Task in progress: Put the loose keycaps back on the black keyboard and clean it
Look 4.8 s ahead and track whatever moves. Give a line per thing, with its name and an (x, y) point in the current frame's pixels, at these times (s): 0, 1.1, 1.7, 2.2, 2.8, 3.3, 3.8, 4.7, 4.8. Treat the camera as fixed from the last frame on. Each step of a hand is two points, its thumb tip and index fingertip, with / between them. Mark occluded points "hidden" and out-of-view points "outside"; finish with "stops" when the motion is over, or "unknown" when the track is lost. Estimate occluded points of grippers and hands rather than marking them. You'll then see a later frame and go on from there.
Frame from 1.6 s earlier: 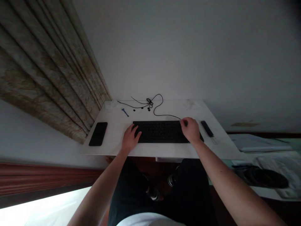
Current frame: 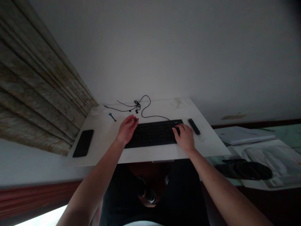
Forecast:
black keycap: (135, 118) (155, 129) (150, 125) stops
left hand: (134, 120)/(134, 117) (140, 142)/(142, 137) (130, 141)/(130, 135) stops
right hand: (173, 129)/(174, 128) (154, 130)/(154, 130) (149, 126)/(149, 126) stops

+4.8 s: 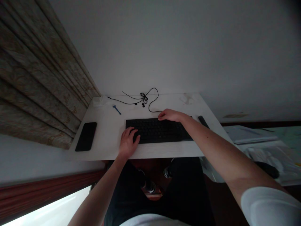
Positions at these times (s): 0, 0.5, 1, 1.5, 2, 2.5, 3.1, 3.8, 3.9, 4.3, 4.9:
left hand: (138, 136)/(138, 131) (138, 136)/(138, 131) (138, 136)/(138, 131) (138, 136)/(138, 131) (139, 136)/(138, 131) (138, 137)/(138, 131) (138, 137)/(138, 131) (138, 137)/(138, 131) (138, 137)/(138, 131) (146, 115)/(149, 111) (143, 109)/(146, 108)
right hand: (158, 121)/(158, 121) (158, 121)/(158, 121) (159, 121)/(159, 121) (158, 121)/(158, 121) (157, 122)/(156, 121) (158, 122)/(157, 121) (162, 121)/(160, 117) (171, 126)/(169, 120) (178, 126)/(176, 122) (178, 127)/(177, 123) (179, 126)/(177, 124)

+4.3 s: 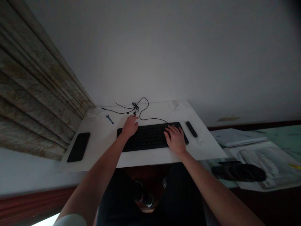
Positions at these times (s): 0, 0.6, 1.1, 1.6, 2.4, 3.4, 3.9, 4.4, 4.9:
black keycap: (135, 114) (134, 115) (135, 131) (144, 147) (164, 148) (166, 138) (165, 141) stops
left hand: (136, 123)/(139, 119) (134, 118)/(136, 117) (133, 133)/(132, 130) (142, 148)/(143, 146) (142, 149)/(145, 145) (127, 145)/(128, 140) stops
right hand: (165, 133)/(164, 129) (165, 132)/(165, 130) (166, 133)/(165, 131) (145, 147)/(144, 144) (163, 148)/(164, 147) (166, 139)/(165, 140) (165, 142)/(164, 143) (165, 142)/(165, 142) (165, 144)/(168, 142)

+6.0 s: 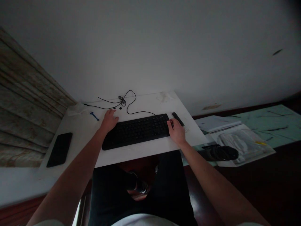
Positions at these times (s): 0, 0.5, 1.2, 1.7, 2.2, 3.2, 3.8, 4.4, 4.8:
black keycap: (120, 108) (120, 110) (121, 112) (122, 117) (123, 126) (125, 142) (137, 143) (124, 127) (124, 127)
left hand: (117, 117)/(117, 111) (120, 113)/(122, 113) (119, 113)/(120, 110) (120, 117)/(121, 115) (121, 126)/(123, 124) (125, 144)/(126, 141) (106, 140)/(109, 134) stops
right hand: (168, 121)/(168, 122) (168, 121)/(169, 121) (168, 121)/(169, 122) (168, 121)/(169, 122) (168, 123)/(168, 123) (125, 143)/(124, 141) (137, 144)/(137, 142) (124, 129)/(124, 129) (123, 129)/(124, 129)

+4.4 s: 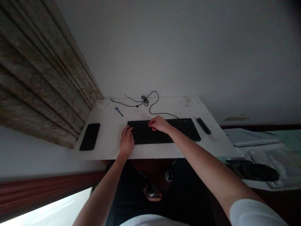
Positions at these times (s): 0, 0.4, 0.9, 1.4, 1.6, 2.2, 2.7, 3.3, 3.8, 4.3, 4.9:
black keycap: (137, 106) (137, 106) (137, 106) (137, 106) (137, 106) (137, 106) (139, 106) (141, 107) (152, 120) (162, 130) (178, 143)
left hand: (131, 133)/(134, 128) (130, 133)/(134, 128) (131, 133)/(134, 129) (128, 134)/(130, 128) (139, 136)/(139, 130) (156, 138)/(152, 127) (140, 112)/(142, 108) (143, 110)/(144, 109) (152, 121)/(152, 117) (161, 130)/(161, 128) (163, 143)/(164, 142)
right hand: (148, 127)/(148, 127) (147, 127)/(148, 127) (147, 127)/(150, 126) (168, 117)/(170, 121) (191, 123)/(191, 125) (193, 127)/(192, 125) (194, 126)/(192, 125) (193, 126)/(192, 125) (193, 126)/(192, 125) (177, 132)/(175, 127) (180, 143)/(179, 144)

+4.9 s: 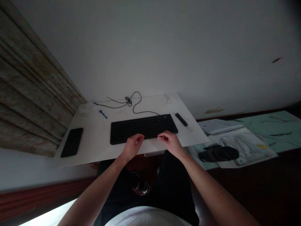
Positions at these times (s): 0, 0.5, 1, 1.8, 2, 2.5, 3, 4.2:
black keycap: (157, 137) (160, 131) (160, 131) (160, 131) (160, 131) hidden hidden hidden
left hand: (143, 139)/(144, 138) (120, 136)/(120, 132) (120, 135)/(120, 132) (120, 135)/(120, 132) (120, 135)/(120, 132) (122, 136)/(122, 130) (135, 137)/(130, 127) (131, 131)/(128, 122)
right hand: (158, 137)/(157, 138) (159, 132)/(159, 133) (159, 132)/(160, 134) (159, 132)/(161, 130) (160, 132)/(162, 131) (167, 120)/(170, 122) (157, 135)/(157, 126) (148, 128)/(148, 120)

